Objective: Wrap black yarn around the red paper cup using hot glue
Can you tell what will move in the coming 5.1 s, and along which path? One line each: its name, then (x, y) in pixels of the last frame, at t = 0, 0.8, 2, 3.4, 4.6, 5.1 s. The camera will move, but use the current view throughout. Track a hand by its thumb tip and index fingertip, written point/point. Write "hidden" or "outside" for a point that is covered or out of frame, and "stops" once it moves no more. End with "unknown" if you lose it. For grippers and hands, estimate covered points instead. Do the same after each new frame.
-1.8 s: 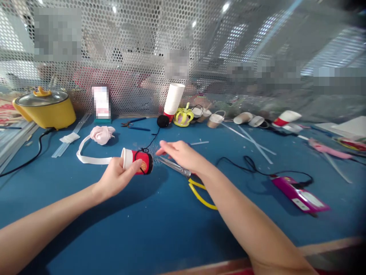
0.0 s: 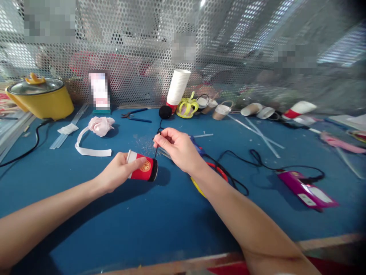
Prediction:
red paper cup: (142, 167) (143, 166) (136, 155) (136, 153) (140, 163) (140, 162)
blue hot glue gun: (195, 145) (195, 145) (195, 145) (195, 145) (186, 139) (184, 151)
left hand: (146, 158)/(138, 168) (148, 164)/(143, 175) (133, 143)/(139, 146) (142, 145)/(142, 150) (148, 158)/(142, 165) (145, 157)/(136, 167)
right hand: (154, 136)/(157, 143) (152, 142)/(154, 149) (154, 140)/(155, 147) (154, 145)/(156, 152) (190, 147)/(192, 143) (176, 161)/(175, 161)

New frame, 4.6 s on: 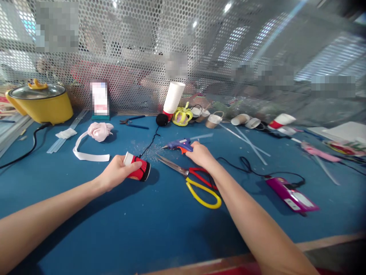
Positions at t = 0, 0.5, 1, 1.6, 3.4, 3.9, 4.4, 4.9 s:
blue hot glue gun: (182, 146) (179, 157) (174, 166) (174, 169) (175, 173) (175, 174) (176, 170) (174, 166)
right hand: (185, 153)/(187, 150) (172, 166)/(171, 167) (170, 175)/(171, 179) (171, 178)/(173, 185) (171, 181)/(173, 187) (171, 182)/(174, 189) (172, 179)/(172, 185) (171, 175)/(170, 179)

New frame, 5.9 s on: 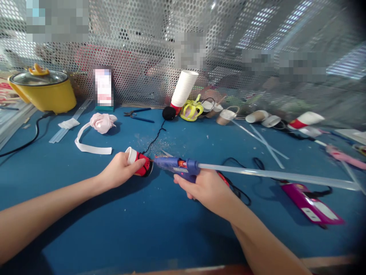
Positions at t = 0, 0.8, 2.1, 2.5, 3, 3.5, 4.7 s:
red paper cup: (141, 163) (139, 163) (140, 163) (137, 153) (138, 154) (145, 165) (146, 170)
blue hot glue gun: (180, 166) (180, 172) (181, 157) (199, 134) (190, 139) (198, 145) (198, 145)
left hand: (145, 160)/(135, 170) (144, 159)/(138, 167) (145, 159)/(134, 169) (142, 153)/(136, 162) (142, 155)/(133, 164) (147, 173)/(136, 181) (151, 169)/(145, 179)
right hand: (176, 175)/(175, 179) (176, 183)/(176, 188) (173, 167)/(177, 175) (192, 141)/(194, 147) (189, 140)/(192, 148) (148, 138)/(144, 149) (166, 137)/(169, 150)

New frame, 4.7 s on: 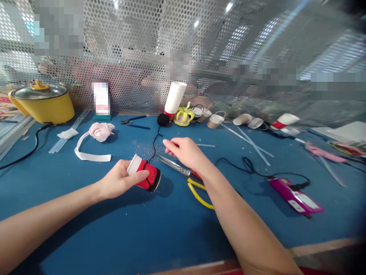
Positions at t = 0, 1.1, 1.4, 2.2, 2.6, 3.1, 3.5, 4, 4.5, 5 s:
red paper cup: (145, 173) (142, 170) (142, 170) (143, 169) (142, 169) (130, 151) (144, 164) (143, 166) (142, 172) (141, 169)
left hand: (149, 172)/(144, 182) (148, 163)/(142, 172) (146, 167)/(143, 175) (145, 171)/(136, 182) (144, 172)/(131, 183) (131, 147)/(132, 153) (147, 179)/(153, 175) (146, 159)/(148, 167) (150, 168)/(145, 174) (146, 162)/(138, 170)
right hand: (161, 142)/(165, 154) (156, 141)/(157, 147) (155, 142)/(157, 149) (151, 148)/(153, 155) (148, 152)/(151, 159) (156, 142)/(157, 154) (157, 153)/(161, 161) (166, 156)/(162, 161) (157, 172)/(143, 161) (183, 138)/(176, 148)

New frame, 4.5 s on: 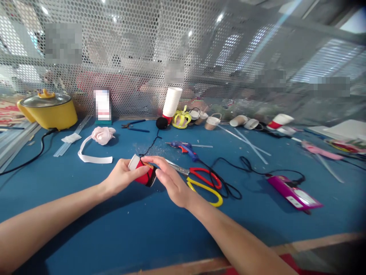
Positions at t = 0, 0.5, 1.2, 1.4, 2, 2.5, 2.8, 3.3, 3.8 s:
blue hot glue gun: (185, 147) (185, 147) (182, 137) (185, 143) (175, 167) (174, 171) (174, 175) (172, 176) (173, 172)
left hand: (150, 167)/(146, 173) (147, 162)/(139, 170) (143, 161)/(136, 171) (144, 162)/(132, 172) (143, 162)/(135, 173) (143, 162)/(138, 171) (143, 161)/(137, 172) (144, 160)/(135, 172) (143, 162)/(138, 172)
right hand: (157, 170)/(144, 160) (181, 139)/(175, 148) (184, 149)/(186, 143) (179, 152)/(180, 154) (170, 177)/(171, 183) (170, 179)/(173, 189) (173, 185)/(172, 193) (170, 183)/(169, 184) (169, 180)/(169, 185)

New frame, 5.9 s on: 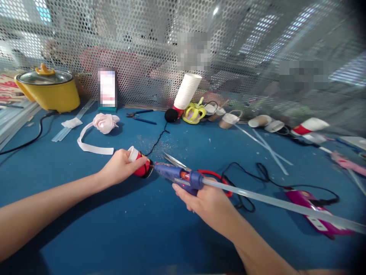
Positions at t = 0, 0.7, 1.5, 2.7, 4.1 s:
blue hot glue gun: (183, 178) (184, 176) (183, 171) (179, 168) (202, 147)
left hand: (147, 158)/(134, 169) (147, 159)/(136, 171) (148, 158)/(133, 168) (148, 161)/(131, 170) (148, 172)/(140, 181)
right hand: (182, 189)/(170, 189) (177, 185)/(178, 194) (175, 180)/(177, 189) (172, 175)/(175, 184) (150, 144)/(138, 149)

